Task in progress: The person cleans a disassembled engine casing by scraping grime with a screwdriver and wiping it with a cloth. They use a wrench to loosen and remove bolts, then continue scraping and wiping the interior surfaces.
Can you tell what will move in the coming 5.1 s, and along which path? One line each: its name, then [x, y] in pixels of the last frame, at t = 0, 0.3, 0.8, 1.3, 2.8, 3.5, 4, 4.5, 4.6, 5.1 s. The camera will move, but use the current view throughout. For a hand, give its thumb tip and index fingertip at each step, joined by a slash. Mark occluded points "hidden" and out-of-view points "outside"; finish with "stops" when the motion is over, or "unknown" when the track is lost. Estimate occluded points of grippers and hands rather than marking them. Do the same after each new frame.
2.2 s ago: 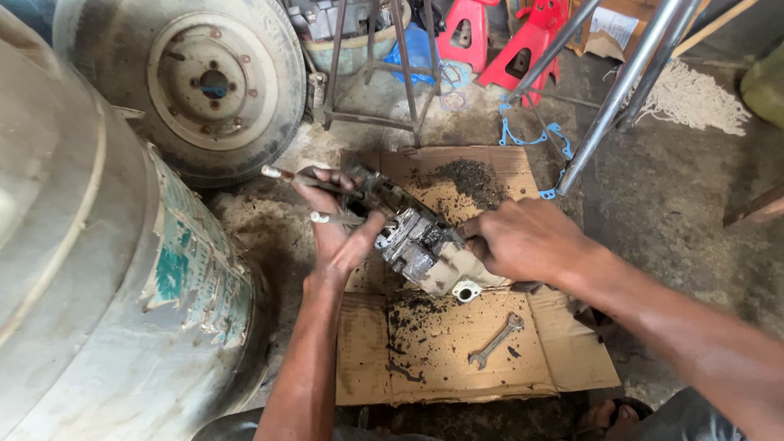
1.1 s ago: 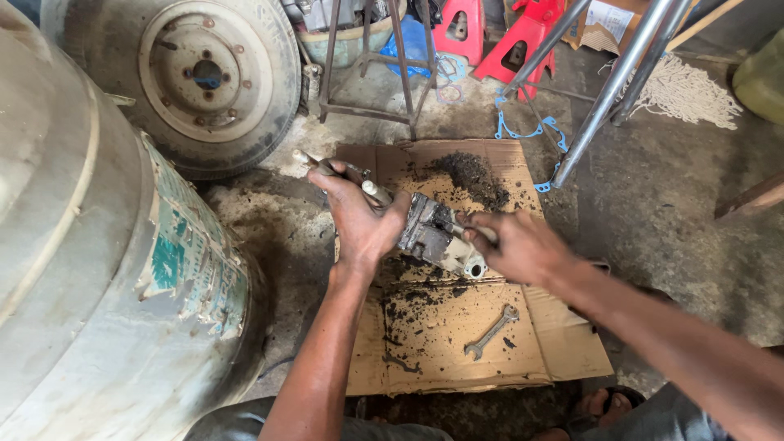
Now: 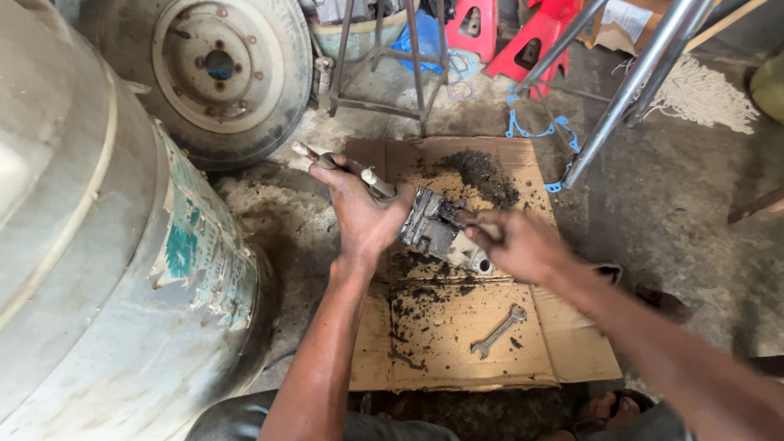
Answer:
flat metal scraper: [475, 225] [472, 226] [466, 228] [461, 229] [460, 216] [463, 220] [466, 223] [465, 228] [465, 229] [468, 238]
left hand: [408, 178]/[340, 153] [411, 183]/[356, 156] [403, 183]/[337, 153] [409, 188]/[347, 160] [401, 183]/[308, 159] [398, 188]/[326, 161] [392, 198]/[326, 172] [401, 189]/[335, 164] stops
right hand: [470, 235]/[475, 228] [487, 222]/[489, 217] [469, 231]/[472, 223] [473, 246]/[458, 237] [465, 229]/[462, 219] [473, 219]/[483, 212] [460, 228]/[455, 223] [497, 241]/[471, 225] [495, 236]/[466, 224] [455, 244]/[448, 232]

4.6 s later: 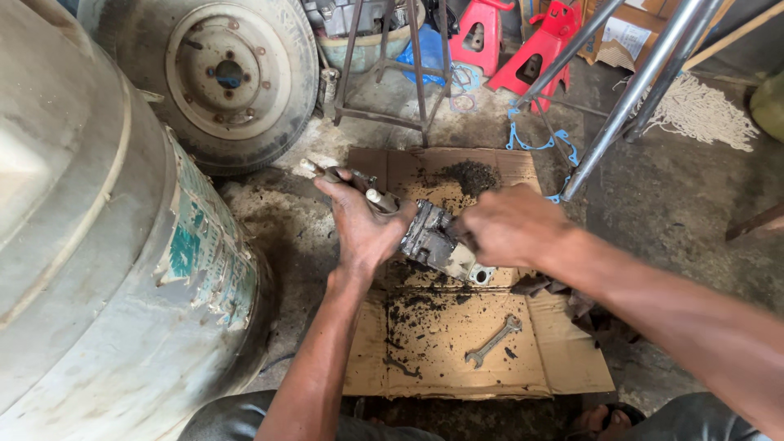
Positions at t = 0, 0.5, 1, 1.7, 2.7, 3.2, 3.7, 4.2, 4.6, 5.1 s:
flat metal scraper: [469, 238] [472, 246] [476, 237] [466, 242] [493, 218] [480, 272] [473, 258] [466, 243] [463, 242] [461, 229]
left hand: [409, 199]/[350, 173] [410, 194]/[346, 169] [408, 195]/[340, 169] [406, 195]/[346, 173] [404, 194]/[323, 167] [390, 216]/[304, 193] [397, 215]/[298, 197] [397, 213]/[342, 187] [403, 211]/[324, 188] [400, 209]/[334, 180]
right hand: [498, 245]/[470, 232] [459, 251]/[453, 240] [470, 255]/[462, 246] [461, 251]/[459, 242] [490, 228]/[487, 220] [512, 298]/[500, 269] [531, 226]/[524, 204] [494, 250]/[486, 237] [468, 250]/[466, 236] [489, 241]/[475, 225]

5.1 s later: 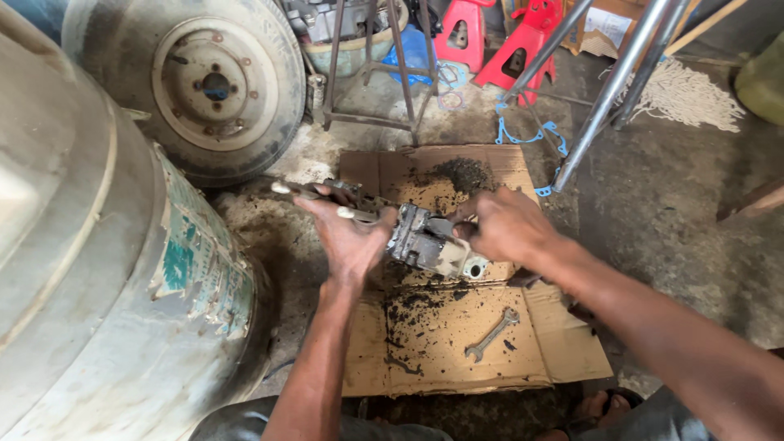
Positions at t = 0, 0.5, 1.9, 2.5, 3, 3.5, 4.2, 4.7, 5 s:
flat metal scraper: [451, 225] [449, 231] [448, 225] [447, 250] [450, 238] [449, 247] [453, 237] [453, 249] [464, 265]
left hand: [388, 208]/[322, 184] [377, 203]/[320, 181] [372, 209]/[325, 172] [390, 216]/[361, 173] [390, 216]/[360, 168] [380, 213]/[352, 168] [389, 211]/[356, 167] [385, 211]/[355, 170] [379, 215]/[355, 180]
right hand: [478, 236]/[464, 220] [470, 235]/[462, 225] [495, 223]/[476, 213] [451, 252]/[464, 240] [454, 235]/[461, 225] [458, 257]/[465, 249] [457, 233]/[465, 218] [453, 262]/[466, 251] [451, 262]/[457, 262]

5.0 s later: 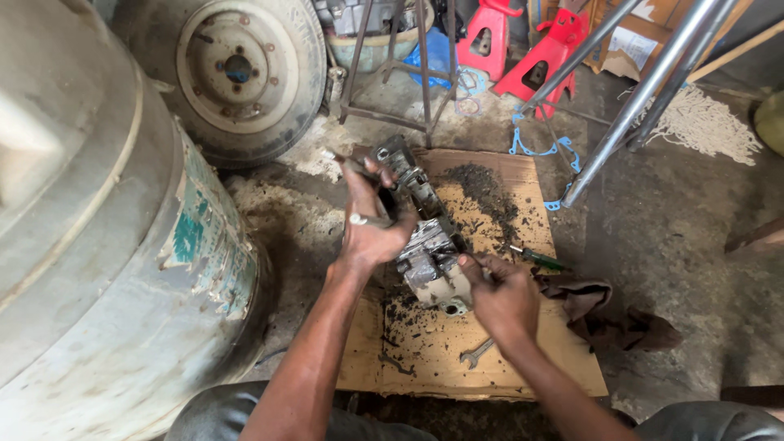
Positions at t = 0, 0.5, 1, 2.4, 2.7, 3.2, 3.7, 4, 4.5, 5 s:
grimy engine casing with long studs: [424, 239] [424, 233] [428, 232] [422, 226] stops
flat metal scraper: [475, 267] [471, 241] [467, 252] [465, 230] [453, 225] [456, 226] [477, 235] [467, 251] [479, 258] [470, 247]
left hand: [397, 209]/[376, 171] [395, 203]/[347, 168] [402, 200]/[352, 168] [401, 191]/[332, 162] [394, 198]/[338, 167] [405, 193]/[309, 169] [403, 190]/[315, 166] [403, 191]/[324, 164] [395, 192]/[320, 169] [391, 189]/[319, 162]
right hand: [463, 263]/[467, 263] [465, 245]/[473, 247] [462, 257]/[470, 250] [487, 239]/[472, 226] [478, 234]/[477, 233] [489, 236]/[478, 223] [492, 249]/[490, 234] [481, 266]/[476, 250] [498, 271]/[488, 257] [478, 259]/[474, 251]

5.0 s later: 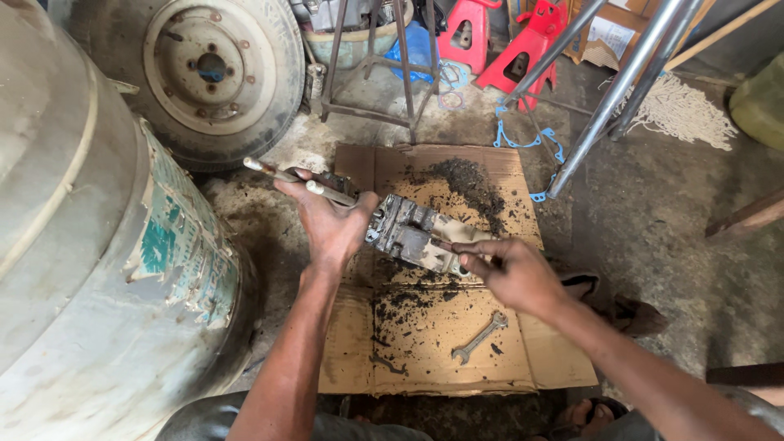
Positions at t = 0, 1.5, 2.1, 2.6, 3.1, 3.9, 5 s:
flat metal scraper: [451, 247] [430, 233] [429, 237] [434, 237] [439, 237] [431, 231] [459, 198]
left hand: [368, 193]/[293, 168] [369, 201]/[304, 165] [367, 203]/[314, 171] [372, 201]/[320, 172] [377, 206]/[310, 175] [377, 201]/[319, 172] [377, 210]/[321, 179]
right hand: [459, 260]/[456, 252] [447, 250]/[443, 236] [446, 253]/[443, 237] [439, 251]/[429, 227] [445, 251]/[441, 232] [450, 229]/[454, 235] [466, 218]/[453, 214]

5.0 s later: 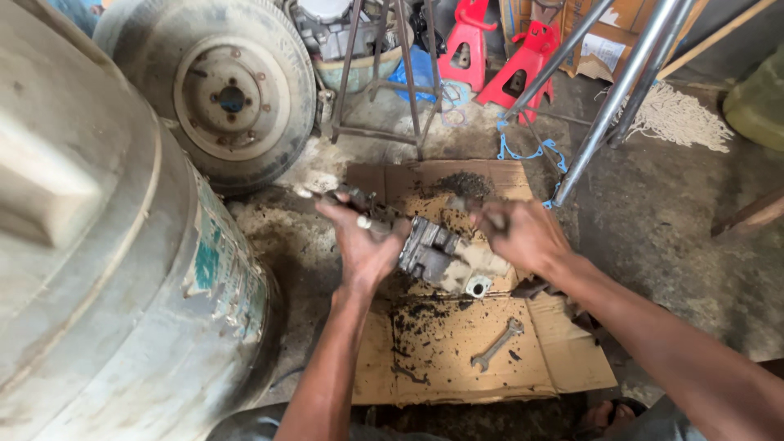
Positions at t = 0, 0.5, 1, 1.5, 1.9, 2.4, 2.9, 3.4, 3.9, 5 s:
grimy engine casing with long studs: [426, 247] [415, 252] stops
flat metal scraper: [478, 212] [454, 249] [444, 254] [448, 250] [446, 255] [452, 248] [447, 238] [443, 249] [454, 252] [456, 225]
left hand: [402, 225]/[348, 196] [355, 231]/[316, 185] [344, 240]/[310, 193] [344, 240]/[314, 194] [348, 240]/[321, 191] [352, 232]/[331, 174] [356, 231]/[334, 171] [354, 232]/[333, 173] [356, 231]/[336, 175] [362, 229]/[340, 176]
right hand: [486, 231]/[472, 228] [457, 262]/[448, 255] [445, 265]/[438, 261] [449, 255]/[446, 251] [450, 264]/[447, 259] [453, 260]/[447, 250] [454, 248]/[446, 230] [434, 260]/[431, 249] [456, 260]/[453, 246] [451, 239]/[459, 231]

